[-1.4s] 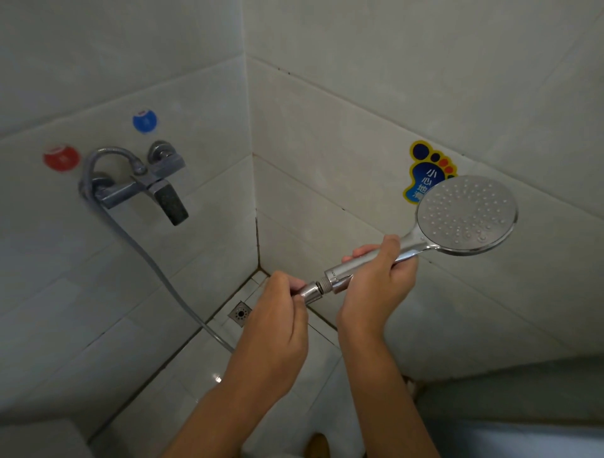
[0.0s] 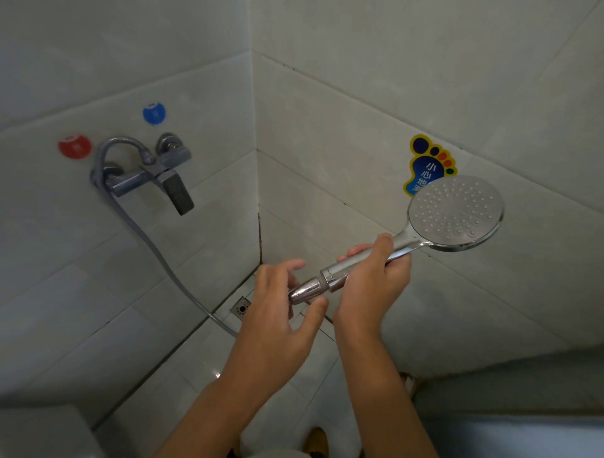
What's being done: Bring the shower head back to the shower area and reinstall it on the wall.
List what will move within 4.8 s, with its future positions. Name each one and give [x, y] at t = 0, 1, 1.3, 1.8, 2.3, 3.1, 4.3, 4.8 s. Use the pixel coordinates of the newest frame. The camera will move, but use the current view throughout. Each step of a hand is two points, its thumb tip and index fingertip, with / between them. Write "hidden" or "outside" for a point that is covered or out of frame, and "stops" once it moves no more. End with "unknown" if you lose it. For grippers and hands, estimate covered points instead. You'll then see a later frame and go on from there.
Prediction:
chrome handheld shower head: [414, 236] [411, 232] [415, 236] [418, 240] [418, 242] [418, 248] [415, 249] [413, 246]
left hand: [325, 297]/[313, 264] [309, 280]/[318, 285] [324, 289]/[321, 268] [325, 292]/[326, 276] [325, 286]/[328, 280] [328, 304]/[325, 288] [329, 303]/[328, 286] [323, 288]/[327, 284]
right hand: [388, 236]/[374, 242] [384, 233]/[371, 242] [389, 234]/[377, 242] [392, 238]/[379, 246] [392, 242]/[379, 249] stops

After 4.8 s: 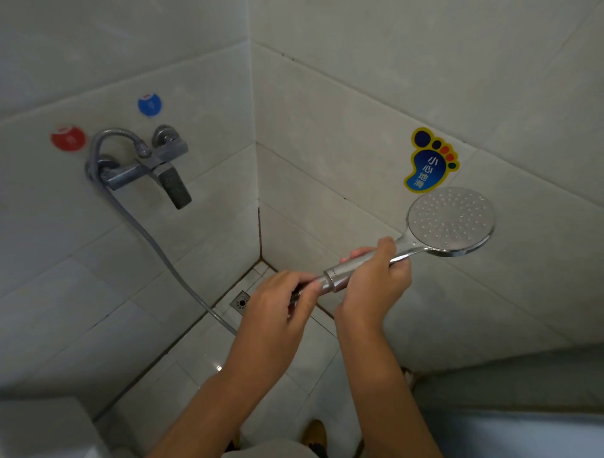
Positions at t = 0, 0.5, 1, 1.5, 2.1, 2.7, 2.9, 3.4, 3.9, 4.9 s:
chrome handheld shower head: [412, 242] [409, 240] [411, 240] [410, 242] [412, 244] [410, 244] [409, 245] [412, 245] [384, 214] [351, 233]
flexible metal shower hose: [170, 269] [168, 269] [171, 266] [169, 262] [169, 267] [163, 271] [162, 272] [166, 271] [172, 272] [188, 259]
left hand: [319, 285]/[324, 281] [318, 279]/[320, 279] [333, 289]/[320, 270] [326, 293]/[313, 277] [330, 301]/[316, 277] [325, 304]/[312, 280] [313, 285]/[318, 276] [317, 290]/[317, 279] [321, 296]/[338, 311] [246, 246]/[253, 263]
right hand: [388, 239]/[374, 247] [384, 236]/[370, 243] [387, 236]/[373, 243] [386, 239]/[371, 247] [388, 241]/[373, 249] [384, 243]/[370, 249] [384, 242]/[370, 250] [386, 243]/[372, 248] [359, 226]/[342, 242] [326, 248]/[332, 264]

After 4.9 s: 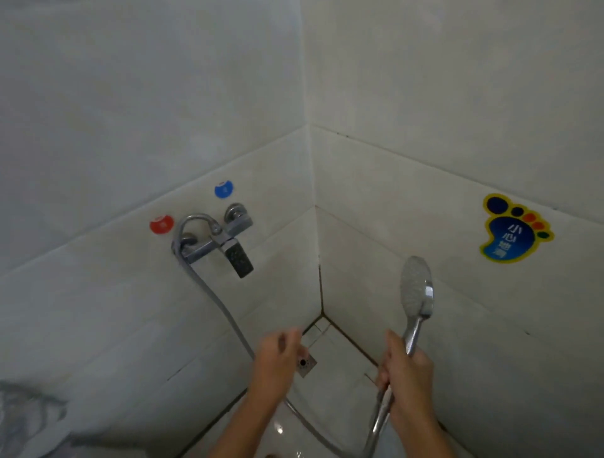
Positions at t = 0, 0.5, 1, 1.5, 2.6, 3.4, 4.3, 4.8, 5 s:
chrome handheld shower head: [414, 319] [387, 273] [362, 273] [360, 280] [353, 284] [352, 293] [338, 288] [279, 279] [263, 271]
flexible metal shower hose: [243, 340] [236, 335] [239, 338] [237, 353] [233, 349] [237, 351] [228, 339] [243, 337] [240, 349]
left hand: [298, 329]/[305, 347] [242, 272]/[244, 284] [243, 272]/[245, 287] [244, 272]/[247, 286] [243, 272]/[246, 287] [244, 273]/[244, 288] [274, 348]/[271, 353] [312, 319]/[311, 322] [298, 310]/[297, 306]
right hand: [385, 334]/[393, 357] [373, 293]/[369, 310] [356, 292]/[359, 303] [349, 296]/[355, 308] [343, 300]/[341, 306] [338, 308]/[343, 317] [332, 310]/[333, 313] [296, 296]/[290, 303] [280, 286]/[269, 291]

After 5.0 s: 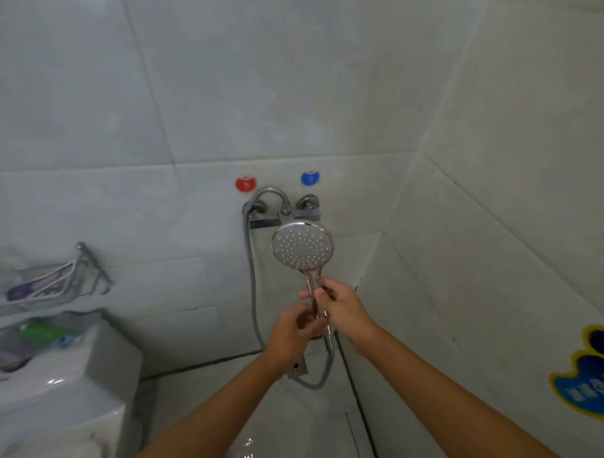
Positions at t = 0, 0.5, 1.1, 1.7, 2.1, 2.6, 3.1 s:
chrome handheld shower head: [309, 269] [313, 159] outside hidden hidden hidden hidden
flexible metal shower hose: [256, 326] [281, 324] [304, 121] outside outside outside outside
left hand: [322, 322]/[323, 317] [306, 219]/[310, 212] outside unknown
right hand: [317, 291]/[305, 291] [297, 214]/[296, 199] outside unknown

